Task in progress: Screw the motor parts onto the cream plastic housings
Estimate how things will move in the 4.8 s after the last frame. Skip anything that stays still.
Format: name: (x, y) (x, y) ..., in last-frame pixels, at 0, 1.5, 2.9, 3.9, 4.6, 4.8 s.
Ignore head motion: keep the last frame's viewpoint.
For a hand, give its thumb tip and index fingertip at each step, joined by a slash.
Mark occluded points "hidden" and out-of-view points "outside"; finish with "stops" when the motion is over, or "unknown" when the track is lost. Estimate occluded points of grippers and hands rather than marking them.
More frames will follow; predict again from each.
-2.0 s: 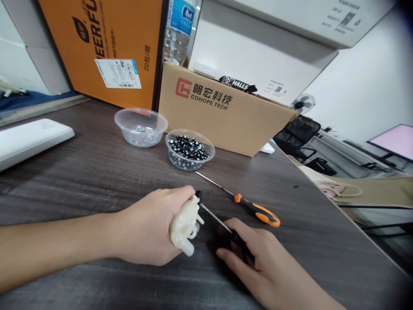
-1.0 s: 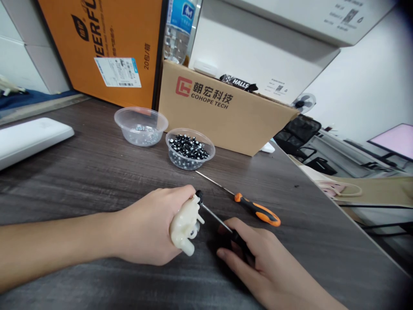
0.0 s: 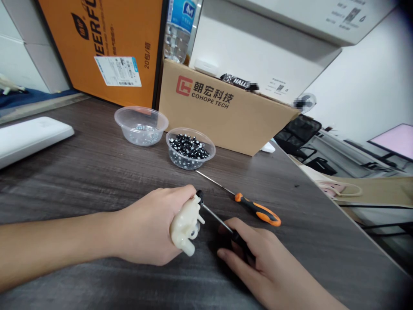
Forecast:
cream plastic housing with motor: (186, 223) (185, 223) (183, 215) (184, 216) (183, 219) (184, 221)
black-handled screwdriver: (234, 234) (234, 235) (239, 225) (238, 225) (237, 224) (237, 227)
left hand: (181, 239)/(184, 219) (184, 242)/(185, 219) (183, 230)/(185, 214) (182, 231)/(184, 214) (185, 236)/(184, 217) (185, 239)/(184, 219)
right hand: (221, 246)/(224, 252) (222, 248)/(223, 251) (236, 226)/(239, 246) (235, 225)/(237, 242) (233, 227)/(229, 234) (231, 228)/(229, 242)

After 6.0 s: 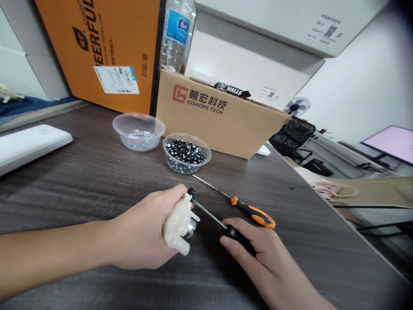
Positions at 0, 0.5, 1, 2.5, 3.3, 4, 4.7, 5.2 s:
cream plastic housing with motor: (179, 222) (179, 223) (180, 225) (180, 229) stops
black-handled screwdriver: (228, 230) (229, 230) (229, 231) (229, 237) stops
left hand: (179, 240)/(179, 219) (180, 240)/(179, 220) (182, 244)/(179, 222) (179, 246)/(179, 225) (181, 248)/(178, 225) (182, 250)/(178, 226) (181, 249)/(179, 226) (179, 246)/(179, 226)
right hand: (222, 235)/(216, 235) (221, 233)/(215, 231) (220, 234)/(217, 239) (214, 243)/(217, 250) (215, 246)/(218, 253) stops

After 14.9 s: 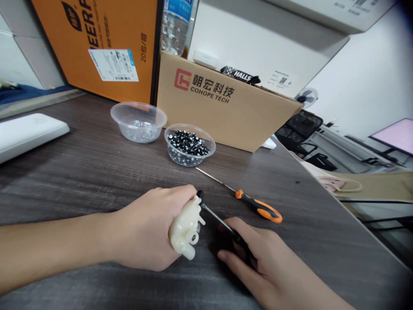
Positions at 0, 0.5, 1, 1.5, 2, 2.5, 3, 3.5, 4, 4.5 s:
left hand: (186, 247)/(183, 220) (186, 246)/(184, 220) (186, 248)/(183, 220) (185, 246)/(183, 221) (186, 247)/(184, 221) (185, 247)/(184, 221) (181, 240)/(184, 222) stops

